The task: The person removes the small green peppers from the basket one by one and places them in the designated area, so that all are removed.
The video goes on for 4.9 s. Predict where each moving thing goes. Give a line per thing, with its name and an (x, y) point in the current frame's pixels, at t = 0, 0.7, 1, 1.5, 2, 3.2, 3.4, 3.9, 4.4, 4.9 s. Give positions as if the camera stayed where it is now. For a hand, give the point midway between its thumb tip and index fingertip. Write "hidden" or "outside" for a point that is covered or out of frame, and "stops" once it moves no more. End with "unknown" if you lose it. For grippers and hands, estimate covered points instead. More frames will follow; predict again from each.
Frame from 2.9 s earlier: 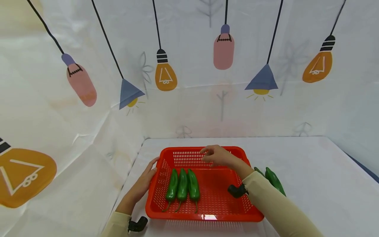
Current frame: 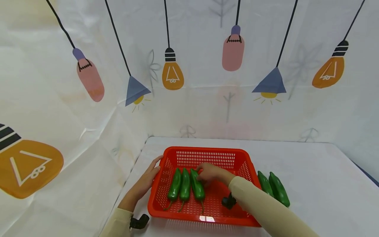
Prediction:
small green pepper: (197, 186) (200, 182) (201, 181) (203, 177) (208, 171) (224, 168) (229, 166) (234, 165) (238, 165) (243, 166)
right hand: (197, 179) (199, 176) (200, 174) (202, 171) (207, 163) (223, 160) (228, 157) (233, 156) (238, 156) (244, 157)

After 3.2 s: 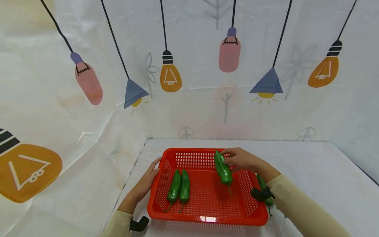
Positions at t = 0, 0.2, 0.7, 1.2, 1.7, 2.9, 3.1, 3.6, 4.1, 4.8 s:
small green pepper: (223, 169) (228, 166) (233, 165) (237, 165) (242, 166) (257, 169) (260, 170) (266, 172) (272, 173) (278, 176)
right hand: (222, 160) (227, 157) (232, 156) (237, 156) (242, 157) (258, 162) (262, 163) (269, 164) (276, 167) (283, 169)

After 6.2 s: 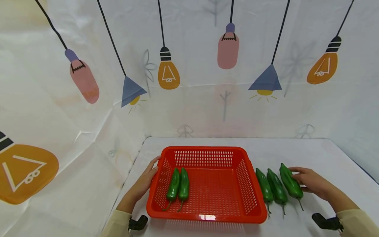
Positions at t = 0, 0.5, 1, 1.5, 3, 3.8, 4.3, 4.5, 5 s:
right hand: (294, 176) (294, 180) (293, 183) (293, 184) (277, 159) (265, 155) (259, 153) (257, 152) (251, 148)

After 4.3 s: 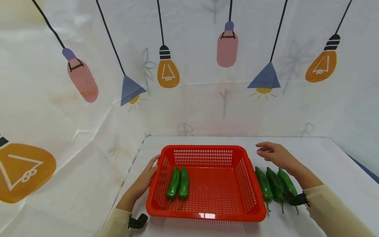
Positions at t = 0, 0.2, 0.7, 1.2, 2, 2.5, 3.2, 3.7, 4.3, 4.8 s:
right hand: (259, 151) (256, 150) (250, 146) (241, 144) (224, 148) (213, 150) (202, 157) (195, 161) (188, 169) (186, 173)

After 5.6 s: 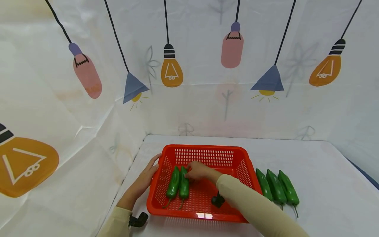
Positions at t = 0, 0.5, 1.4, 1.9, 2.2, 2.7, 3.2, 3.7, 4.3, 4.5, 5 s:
small green pepper: (184, 184) (187, 184) (190, 178) (195, 175) (198, 174) (202, 172) (207, 170) (212, 169) (220, 166) (223, 164) (229, 163)
right hand: (185, 178) (185, 177) (187, 171) (192, 167) (194, 166) (199, 163) (205, 161) (210, 159) (218, 156) (222, 155) (229, 153)

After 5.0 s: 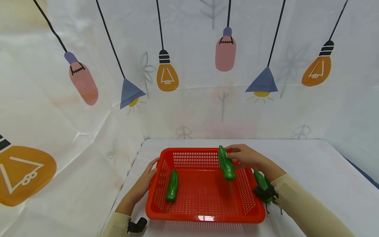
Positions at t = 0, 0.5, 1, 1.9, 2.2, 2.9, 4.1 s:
small green pepper: (226, 164) (235, 163) (246, 164) (261, 166) (266, 168) (279, 173) (294, 180)
right hand: (225, 155) (235, 154) (246, 154) (263, 158) (269, 160) (283, 164) (298, 173)

